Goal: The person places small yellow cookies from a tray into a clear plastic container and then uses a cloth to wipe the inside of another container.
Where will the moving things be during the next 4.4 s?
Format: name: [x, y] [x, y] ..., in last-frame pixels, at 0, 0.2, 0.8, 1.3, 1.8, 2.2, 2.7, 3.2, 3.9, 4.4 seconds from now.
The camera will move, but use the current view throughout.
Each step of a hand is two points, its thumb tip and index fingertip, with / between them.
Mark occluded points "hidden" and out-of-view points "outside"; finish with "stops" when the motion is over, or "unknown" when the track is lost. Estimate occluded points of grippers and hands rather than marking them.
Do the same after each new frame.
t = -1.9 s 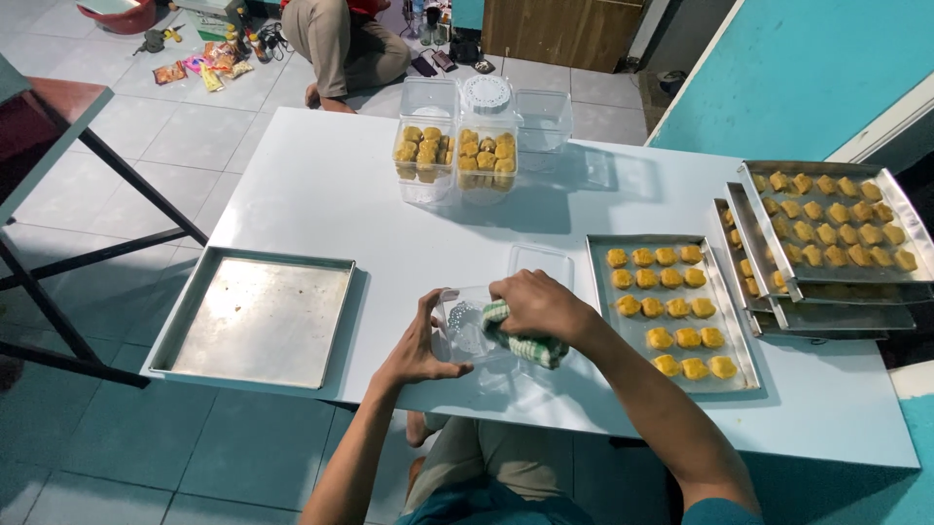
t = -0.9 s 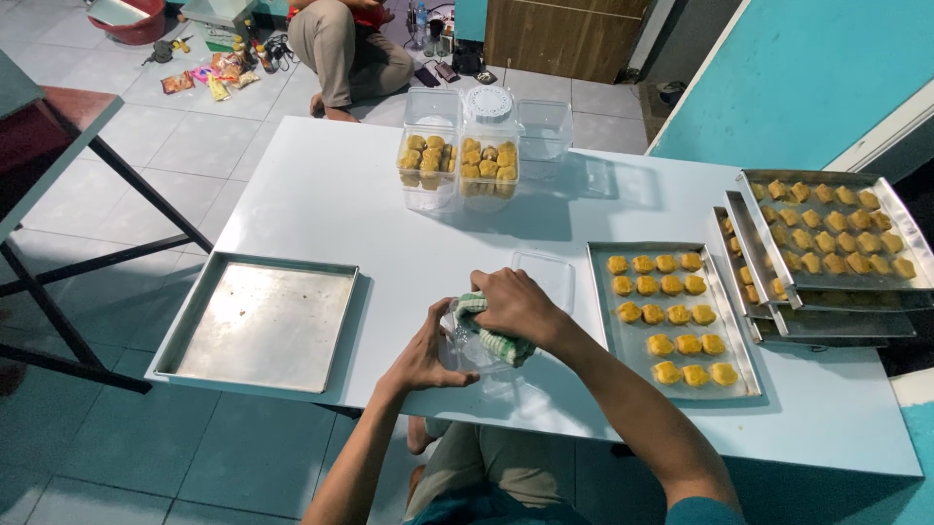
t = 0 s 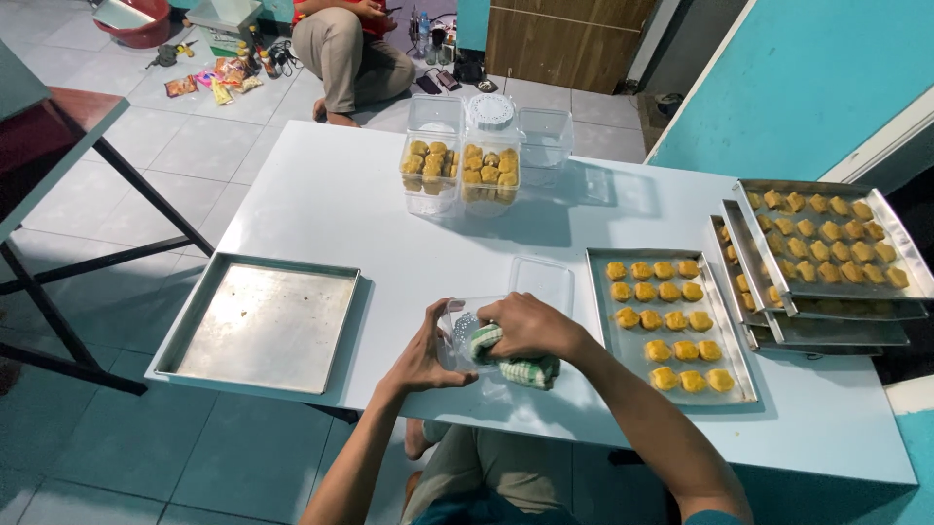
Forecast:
green and white checked cloth: [512, 360] [494, 358] [517, 334] [514, 360] [490, 335] [522, 339] [498, 363] [501, 337] [520, 367] [486, 337]
right hand: [493, 354]/[484, 336] [475, 351]/[467, 334] [507, 315]/[499, 301] [495, 348]/[485, 333] [472, 320]/[475, 302] [506, 324]/[503, 308] [477, 356]/[476, 335] [484, 319]/[491, 298] [499, 356]/[496, 337] [473, 321]/[477, 305]

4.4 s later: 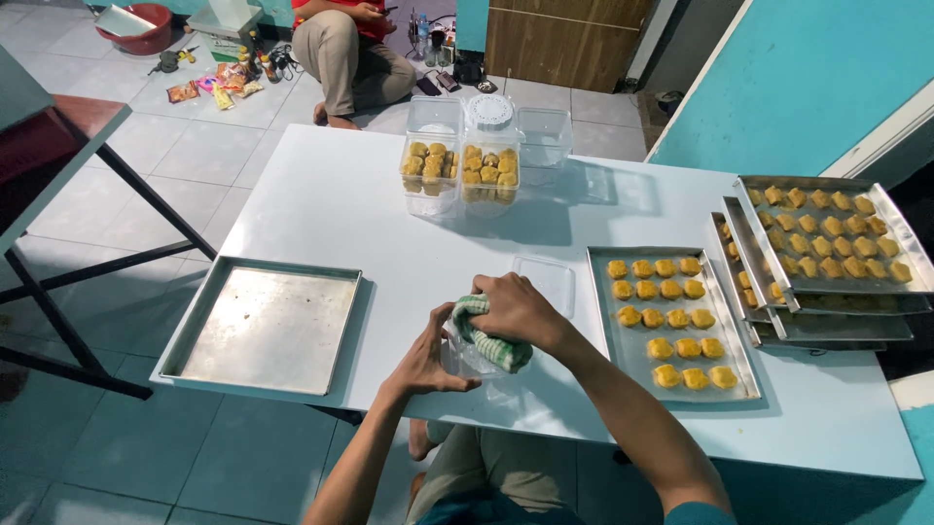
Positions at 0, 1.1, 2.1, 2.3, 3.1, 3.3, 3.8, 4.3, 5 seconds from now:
green and white checked cloth: [487, 337] [502, 366] [515, 343] [491, 362] [484, 361] [493, 341] [466, 345] [480, 346] [474, 330]
clear plastic container with doily: [474, 344] [472, 338] [467, 327] [471, 328] [469, 326] [470, 326] [474, 331] [473, 331] [467, 335]
left hand: [479, 382]/[460, 299] [476, 383]/[459, 298] [467, 373]/[441, 294] [465, 375]/[447, 298] [465, 372]/[446, 297] [464, 372]/[445, 296] stops
right hand: [474, 321]/[478, 305] [482, 357]/[479, 339] [523, 359]/[514, 315] [498, 367]/[481, 341] [490, 371]/[467, 340] [496, 346]/[490, 316] [470, 336]/[463, 322] [485, 342]/[476, 323] [474, 318]/[479, 306]

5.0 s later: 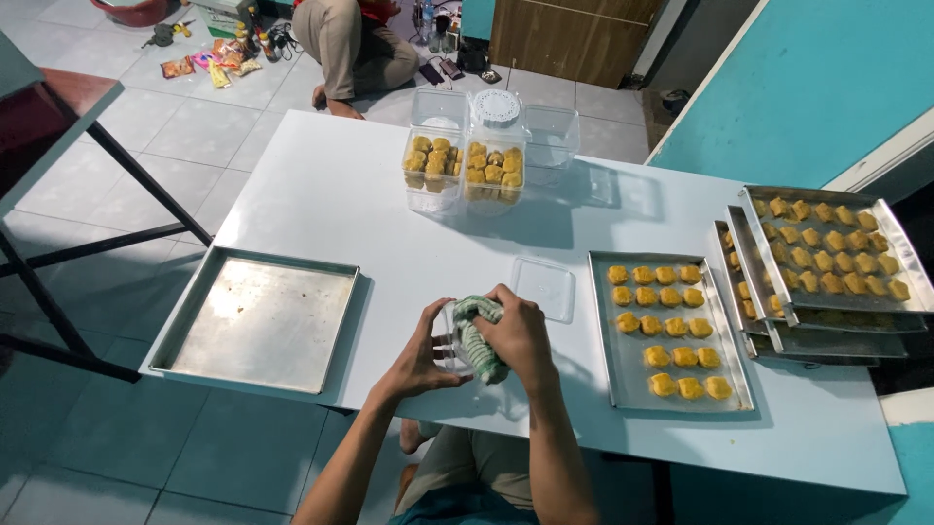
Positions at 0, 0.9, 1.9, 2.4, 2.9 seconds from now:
green and white checked cloth: [479, 337] [483, 260] [467, 234] stops
clear plastic container with doily: [468, 337] [476, 346] [482, 342] stops
right hand: [476, 320]/[482, 308] [477, 244]/[484, 228] [465, 257]/[464, 216] [511, 394]/[529, 322] [507, 383]/[522, 332]

